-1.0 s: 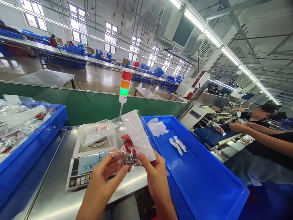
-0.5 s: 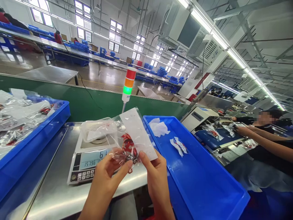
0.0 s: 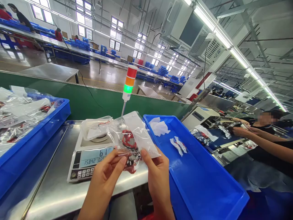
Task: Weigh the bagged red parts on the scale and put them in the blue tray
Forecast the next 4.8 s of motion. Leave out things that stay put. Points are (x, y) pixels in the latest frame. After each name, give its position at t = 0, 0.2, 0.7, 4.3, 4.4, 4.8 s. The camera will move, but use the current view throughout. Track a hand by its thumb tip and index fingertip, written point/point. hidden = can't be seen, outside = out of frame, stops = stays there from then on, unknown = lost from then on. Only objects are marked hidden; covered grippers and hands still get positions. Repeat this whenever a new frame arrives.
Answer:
clear bag of red parts: (131, 141) (129, 140) (129, 141) (99, 132) stops
left hand: (129, 155)/(131, 153) (135, 158)/(131, 153) (128, 154)/(127, 151) unknown
right hand: (140, 148)/(136, 148) (139, 149)/(135, 150) (135, 153)/(132, 150) unknown

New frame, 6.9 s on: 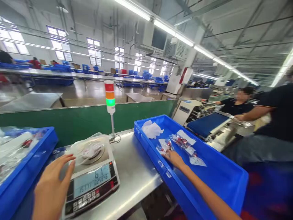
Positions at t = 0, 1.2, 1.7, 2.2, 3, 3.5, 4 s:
clear bag of red parts: (165, 145) (156, 139) (86, 152) (86, 152) (90, 148) hidden hidden
clear bag of red parts: hidden (168, 163) (168, 163) (167, 152) (167, 138) (89, 152) (89, 151)
right hand: (163, 155)/(165, 154) (160, 138)/(157, 138) (100, 138)/(98, 137) (169, 165)/(165, 157) (167, 145)/(167, 136) (102, 144)/(100, 136) (183, 152)/(185, 150)

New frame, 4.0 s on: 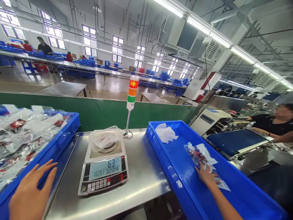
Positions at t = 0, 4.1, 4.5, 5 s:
clear bag of red parts: hidden (103, 137) (103, 137) (59, 118)
clear bag of red parts: hidden (192, 160) (200, 153) (105, 138)
left hand: (54, 167)/(56, 164) (82, 141)/(81, 134) (91, 124)/(91, 123) (47, 111)/(48, 113)
right hand: (198, 164)/(200, 162) (197, 168)/(190, 160) (204, 164)/(199, 157) (117, 139)/(107, 133)

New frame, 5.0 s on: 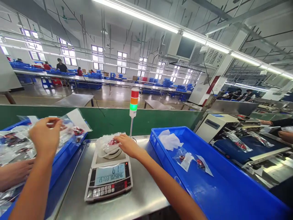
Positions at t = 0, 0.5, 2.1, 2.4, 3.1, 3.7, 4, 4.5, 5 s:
clear bag of red parts: (184, 159) (184, 159) (110, 148) (110, 148) (110, 149) (113, 147) (113, 144) hidden hidden
clear bag of red parts: (203, 164) (203, 164) (203, 164) (203, 164) (196, 166) (199, 172) (197, 160) (108, 149) (109, 146)
left hand: (64, 121)/(64, 123) (73, 141)/(74, 137) unknown
right hand: (121, 145)/(112, 140) (182, 158)/(185, 155) (126, 149)/(123, 140) (184, 156)/(189, 151) (204, 168)/(200, 168) (204, 176)/(203, 176) (195, 158)/(196, 163) (124, 147)/(119, 140) unknown

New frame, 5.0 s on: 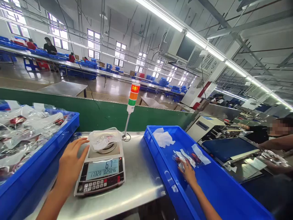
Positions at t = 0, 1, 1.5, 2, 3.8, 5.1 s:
clear bag of red parts: (187, 159) (174, 147) (104, 143) (104, 143) hidden hidden
clear bag of red parts: (179, 159) (179, 159) (179, 159) hidden (105, 139) hidden
clear bag of red parts: hidden hidden (187, 158) (187, 158) (187, 158) (104, 142)
left hand: (88, 145)/(89, 142) (100, 138)/(101, 140) (15, 115)/outside (89, 149)/(82, 140) (66, 155)/(66, 150) (5, 119)/(2, 117)

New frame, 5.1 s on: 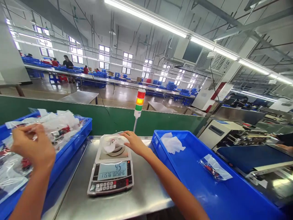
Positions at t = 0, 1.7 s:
clear bag of red parts: (215, 169) (203, 172)
left hand: (42, 122)/(40, 121) (90, 149)/(91, 151)
right hand: (125, 143)/(119, 135) (206, 182)/(202, 176)

